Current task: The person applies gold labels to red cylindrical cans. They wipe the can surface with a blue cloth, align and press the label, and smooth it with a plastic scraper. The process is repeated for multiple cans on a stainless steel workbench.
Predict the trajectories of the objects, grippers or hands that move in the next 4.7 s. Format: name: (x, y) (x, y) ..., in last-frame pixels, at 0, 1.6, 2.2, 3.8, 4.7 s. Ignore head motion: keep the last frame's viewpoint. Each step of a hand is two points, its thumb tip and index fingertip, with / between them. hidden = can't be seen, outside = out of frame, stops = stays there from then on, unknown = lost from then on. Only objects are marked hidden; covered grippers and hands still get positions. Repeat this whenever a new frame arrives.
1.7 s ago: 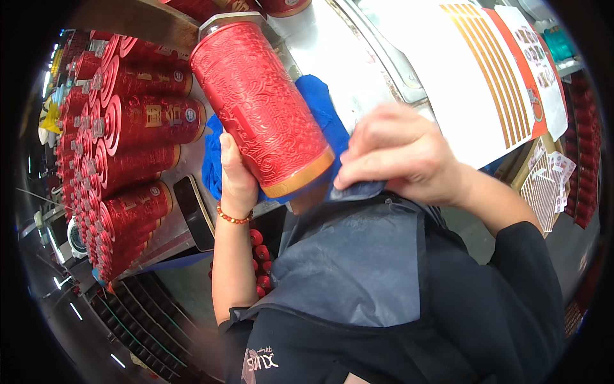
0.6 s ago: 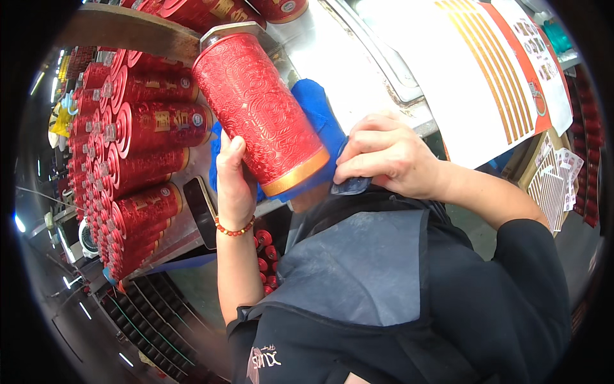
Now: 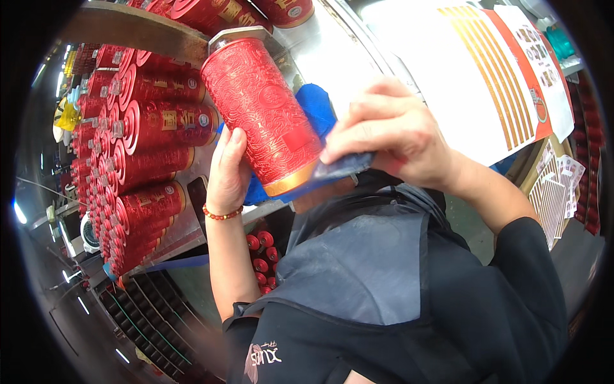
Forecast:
blue plastic scraper: (341, 166) (330, 199) (326, 194) (550, 59) outside
clear label with gold characters: hidden hidden hidden (522, 40) outside
left hand: (235, 131)/(249, 105) (275, 80)/(197, 57) (272, 98)/(217, 73) (226, 135)/(222, 115) (259, 123)/(220, 94)
right hand: (354, 164)/(332, 161) (340, 193)/(313, 190) (341, 179)/(317, 183) (528, 36)/(531, 28) outside

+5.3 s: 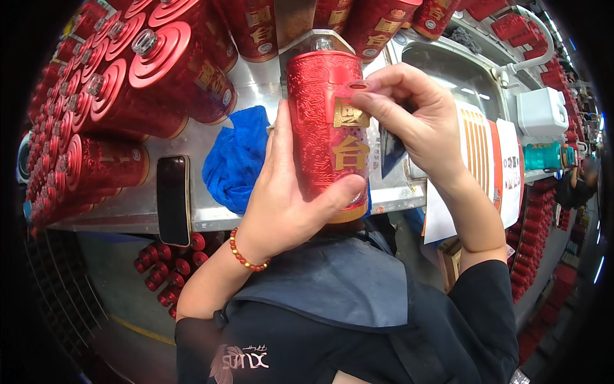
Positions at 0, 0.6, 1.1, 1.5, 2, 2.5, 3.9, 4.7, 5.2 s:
red embossed cylindrical bottle: (327, 132) (327, 132) (325, 132) (326, 131) (326, 130) (311, 133) (335, 128) (328, 131) (324, 134)
blue plastic scraper: (390, 152) (383, 146) (380, 144) (381, 144) (416, 135) (435, 84) (450, 187) (383, 154) (375, 147)
clear label with gold characters: (351, 136) (346, 135) (341, 132) (341, 131) (376, 117) (412, 68) (400, 148) (347, 136) (338, 132)
left hand: (354, 180)/(288, 102) (356, 190)/(286, 102) (352, 184)/(287, 103) (358, 187)/(284, 105) (349, 189)/(284, 107) (307, 169)/(275, 113) (359, 196)/(348, 180) (361, 189)/(284, 104) (351, 183)/(277, 108)
right hand: (359, 101)/(357, 90) (351, 96)/(350, 84) (349, 92)/(346, 79) (351, 94)/(346, 80) (393, 79)/(392, 66) (424, 63)/(425, 60) (425, 129)/(419, 112) (352, 102)/(352, 91) (346, 96)/(347, 83)

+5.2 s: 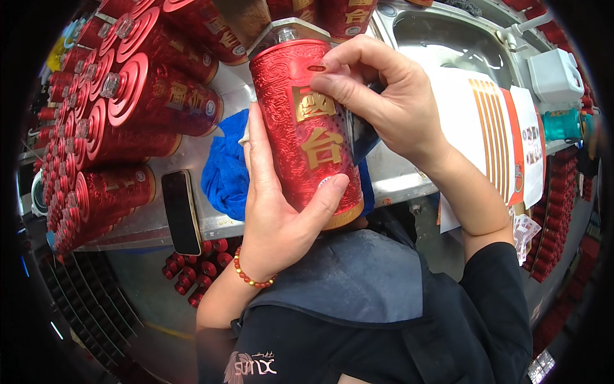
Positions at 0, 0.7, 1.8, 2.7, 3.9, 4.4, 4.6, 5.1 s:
blue plastic scraper: (364, 139) (364, 140) (364, 142) (384, 145) (384, 118) (379, 106) (395, 106) (395, 157)
clear label with gold characters: (320, 129) (319, 131) (318, 133) (317, 137) (313, 138) (309, 137) (311, 131) (313, 124)
left hand: (343, 182)/(256, 112) (347, 188)/(257, 113) (339, 184)/(257, 113) (292, 95)/(258, 60) (277, 74)/(265, 52) (286, 91)/(257, 62) (286, 95)/(263, 66) (331, 180)/(254, 108)
right hand: (322, 87)/(321, 72) (320, 91)/(320, 76) (314, 92)/(316, 78) (327, 99)/(335, 54) (345, 54)/(326, 55) (372, 113)/(369, 95) (388, 111)/(386, 92) (403, 124)/(381, 129)

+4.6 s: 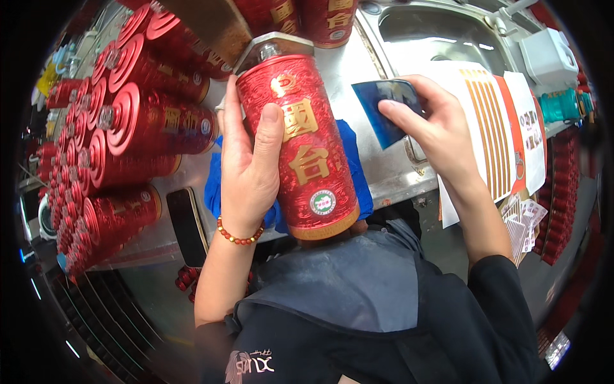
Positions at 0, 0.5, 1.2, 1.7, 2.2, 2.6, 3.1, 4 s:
blue plastic scraper: (386, 108) (389, 160) (391, 184) (376, 215) (377, 216) (384, 200) (282, 127) (309, 57)
clear label with gold characters: (304, 142) (305, 135) (304, 135) (305, 133) (304, 134) (306, 133) (315, 143) (327, 157)
left hand: (276, 110)/(252, 81) (327, 190)/(247, 124) (332, 193)/(254, 123) (318, 178)/(252, 121) (317, 185)/(252, 121) (327, 197)/(252, 122) (337, 211)/(252, 126) (344, 227)/(260, 149)
right hand: (378, 116)/(376, 95) (394, 127)/(373, 133) (382, 137)/(364, 157) (335, 181)/(348, 152) (331, 189)/(350, 150) (353, 148)/(351, 141) (330, 124)/(301, 109) (312, 139)/(278, 136)

